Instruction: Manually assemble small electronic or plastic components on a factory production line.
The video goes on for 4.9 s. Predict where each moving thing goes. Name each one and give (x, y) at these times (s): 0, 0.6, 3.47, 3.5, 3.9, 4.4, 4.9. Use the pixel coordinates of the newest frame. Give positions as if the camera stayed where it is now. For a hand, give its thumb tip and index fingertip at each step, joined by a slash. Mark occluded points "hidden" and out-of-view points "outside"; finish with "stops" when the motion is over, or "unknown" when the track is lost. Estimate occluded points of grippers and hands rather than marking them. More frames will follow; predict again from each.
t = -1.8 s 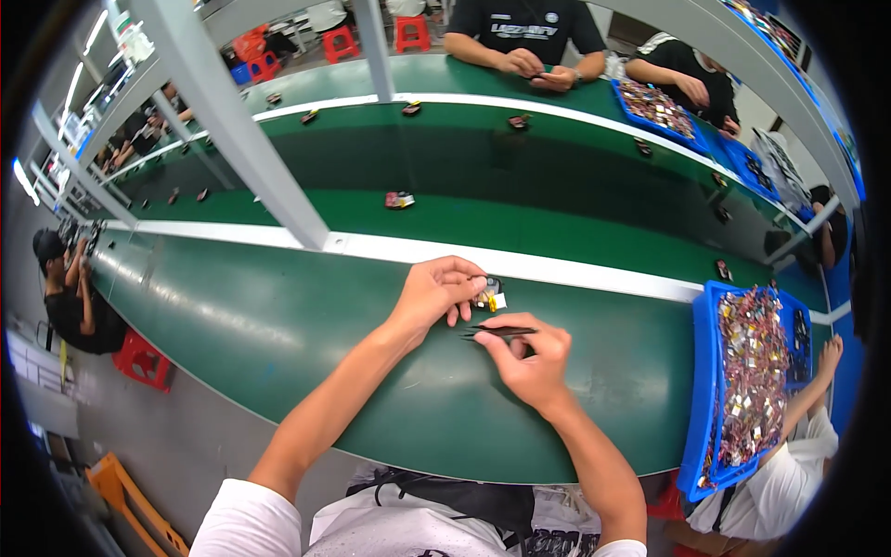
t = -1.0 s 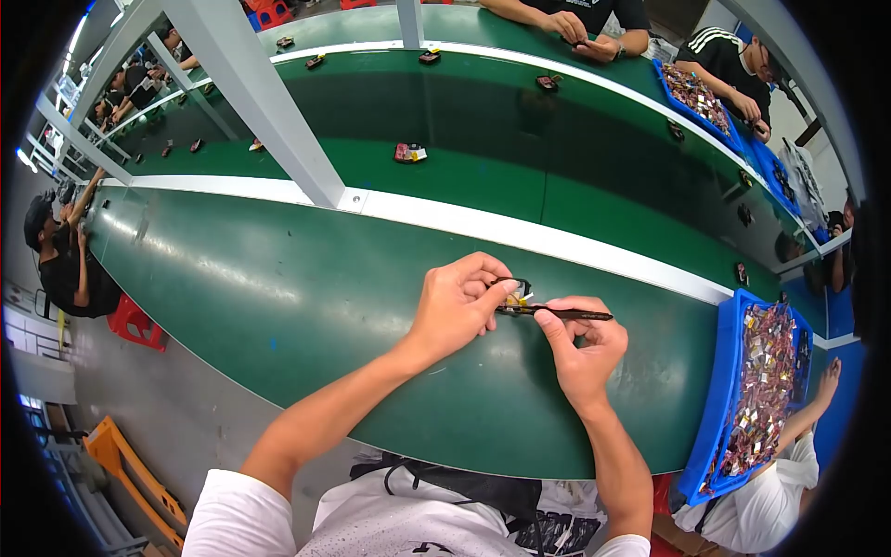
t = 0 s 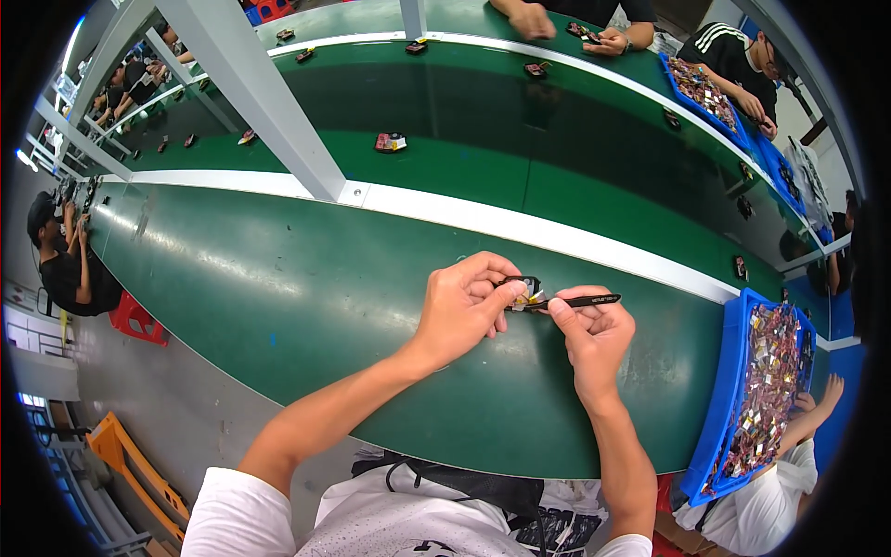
black tweezers: (569, 302) (567, 306) (566, 315) (566, 315) (564, 320) (562, 324) (558, 337)
right hand: (553, 304)/(561, 296) (551, 304)/(560, 297) (548, 312)/(558, 307) (549, 311)/(559, 307) (541, 315)/(549, 310) (539, 319)/(547, 313) (538, 325)/(543, 328)

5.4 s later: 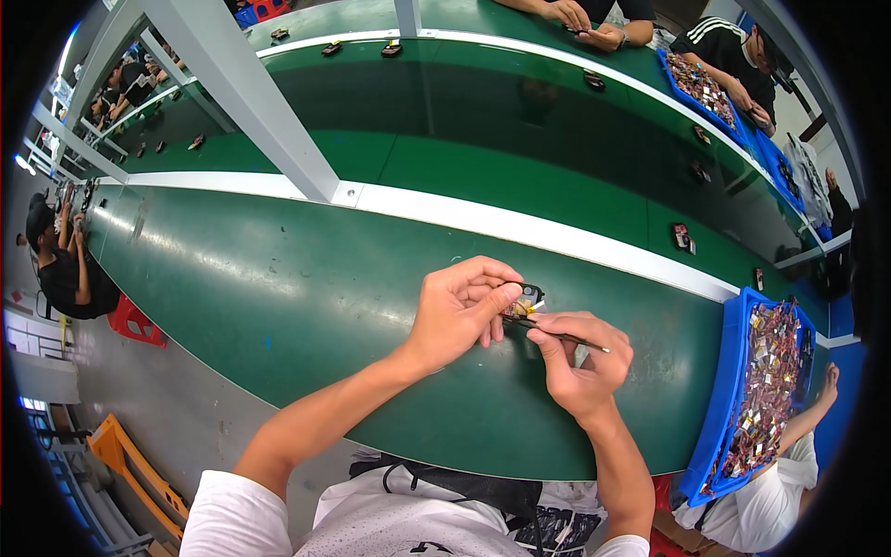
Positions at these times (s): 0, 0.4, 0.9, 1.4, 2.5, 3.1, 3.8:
black tweezers: (561, 334) (558, 340) (559, 345) (564, 339) (565, 316) (546, 315) (547, 311)
small black housing with circuit board and battery: (523, 302) (523, 303) (529, 304) (532, 301) (514, 204) (370, 140) (370, 140)
small black housing with circuit board and battery: (682, 238) (682, 238) (682, 238) (682, 238) (682, 238) (682, 238) (609, 248)
left hand: (512, 288)/(517, 282) (512, 288)/(517, 282) (514, 290)/(519, 282) (515, 295)/(520, 277) (491, 185)/(490, 182) (602, 178)/(602, 176) (554, 207)/(549, 205)
right hand: (535, 327)/(546, 325) (534, 329)/(542, 329) (534, 328)/(536, 334) (535, 324)/(545, 325) (544, 308)/(556, 308) (532, 309)/(545, 311) (527, 312)/(542, 309)

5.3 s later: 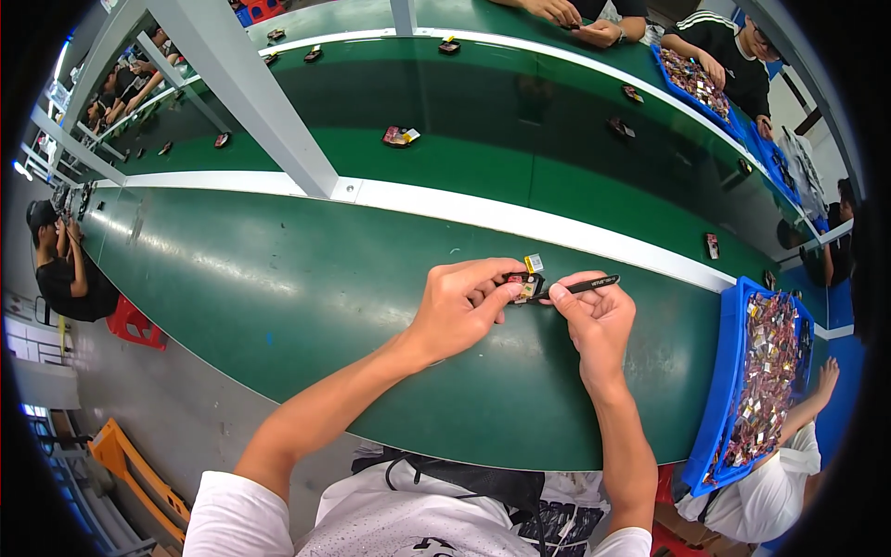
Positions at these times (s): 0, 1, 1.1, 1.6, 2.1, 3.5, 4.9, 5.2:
black tweezers: (575, 287) (571, 305) (571, 305) (568, 308) (574, 308) (569, 310) (503, 287) (543, 253)
small black housing with circuit board and battery: (523, 284) (526, 284) (526, 284) (522, 283) (526, 281) (521, 281) (461, 234) (455, 179)
left hand: (518, 288)/(521, 269) (516, 281)/(525, 268) (515, 280)/(524, 266) (513, 280)/(522, 264) (515, 281)/(523, 261) (507, 277)/(515, 260) (468, 257)/(468, 241) (464, 189)/(461, 176)
right hand: (557, 289)/(560, 285) (550, 301)/(557, 302) (549, 301)/(556, 302) (545, 302)/(552, 303) (551, 302)/(558, 301) (546, 302)/(552, 299) (499, 305)/(506, 294) (526, 285)/(537, 278)

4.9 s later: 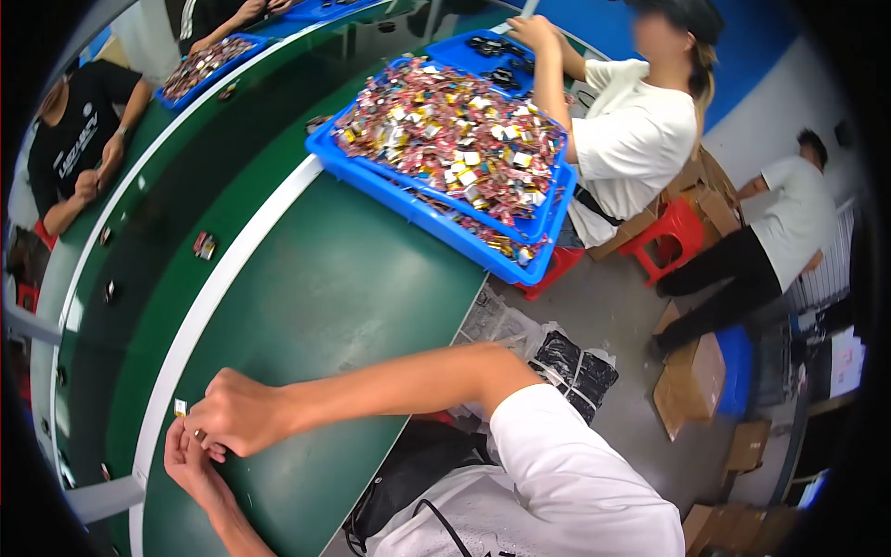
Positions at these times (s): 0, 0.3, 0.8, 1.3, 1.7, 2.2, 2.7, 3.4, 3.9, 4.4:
black tweezers: (196, 433) (174, 393) (205, 382) (219, 369) (221, 367) (220, 373) (212, 379) (206, 383) (216, 355) (222, 368)
small black housing with circuit board and battery: (182, 415) (152, 387) (130, 398) (100, 413) stops
small black housing with circuit board and battery: (205, 245) (205, 245) (205, 245) (205, 245) (205, 245) (205, 245) (184, 294) (152, 388) (188, 400) (199, 399)
left hand: (192, 426)/(187, 414) (153, 393)/(149, 383) (121, 344)/(128, 336) unknown
right hand: (213, 439)/(200, 435) (199, 413)/(192, 407) (198, 396)/(197, 385) (213, 381)/(209, 373) (218, 377)/(213, 369) (215, 382)/(212, 373) (205, 387)/(203, 380) (202, 397)/(199, 386) (211, 371)/(211, 361) (219, 378)/(216, 369)

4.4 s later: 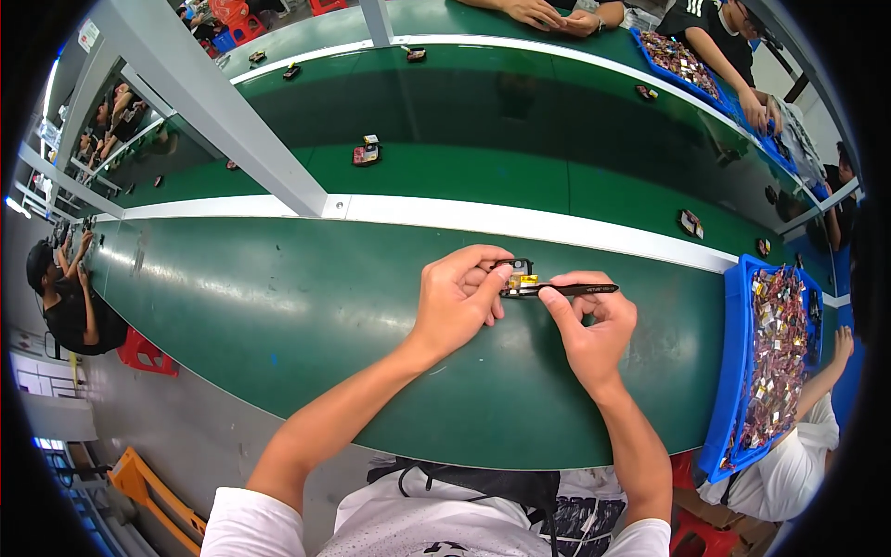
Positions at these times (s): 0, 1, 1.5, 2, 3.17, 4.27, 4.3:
black tweezers: (564, 290) (569, 283) (571, 281) (573, 283) (580, 297) (575, 305) (575, 305)
small black housing with circuit board and battery: (517, 277) (531, 276) (536, 275) (539, 277) (532, 286) stops
left hand: (506, 271)/(510, 262) (514, 278)/(528, 257) (514, 281)/(528, 257) (515, 283)/(529, 261) stops

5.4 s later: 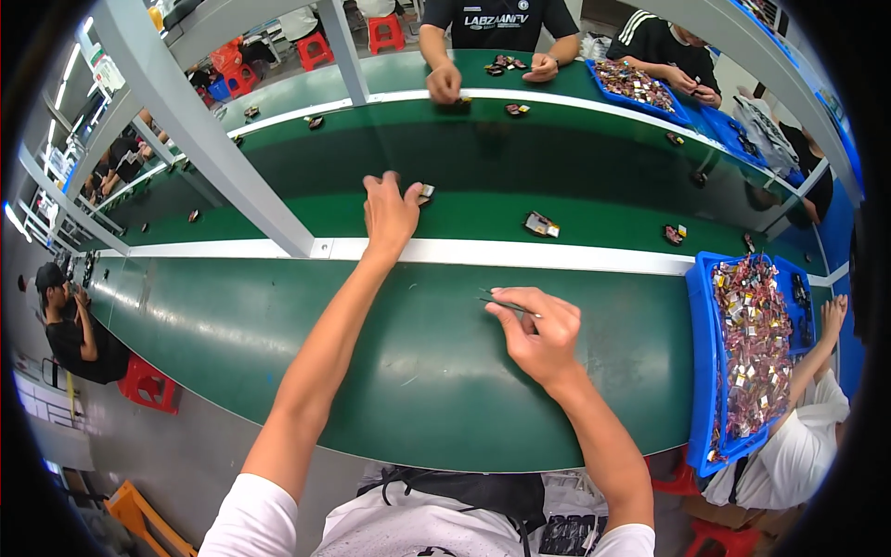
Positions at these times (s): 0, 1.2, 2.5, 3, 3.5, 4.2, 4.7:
black tweezers: (511, 305) (524, 290) (522, 304) (521, 304) (521, 304) stops
small black housing with circuit board and battery: (420, 194) (372, 200) stops
small black housing with circuit board and battery: (540, 226) (463, 280) (453, 299) (453, 302) (455, 302) (453, 308) (460, 301)
left hand: (413, 182)/(396, 173) (458, 266)/(458, 268) (464, 299)/(467, 295) (464, 301)/(466, 295) (464, 302)/(466, 296) (464, 301)/(470, 302) (463, 300)/(476, 294)

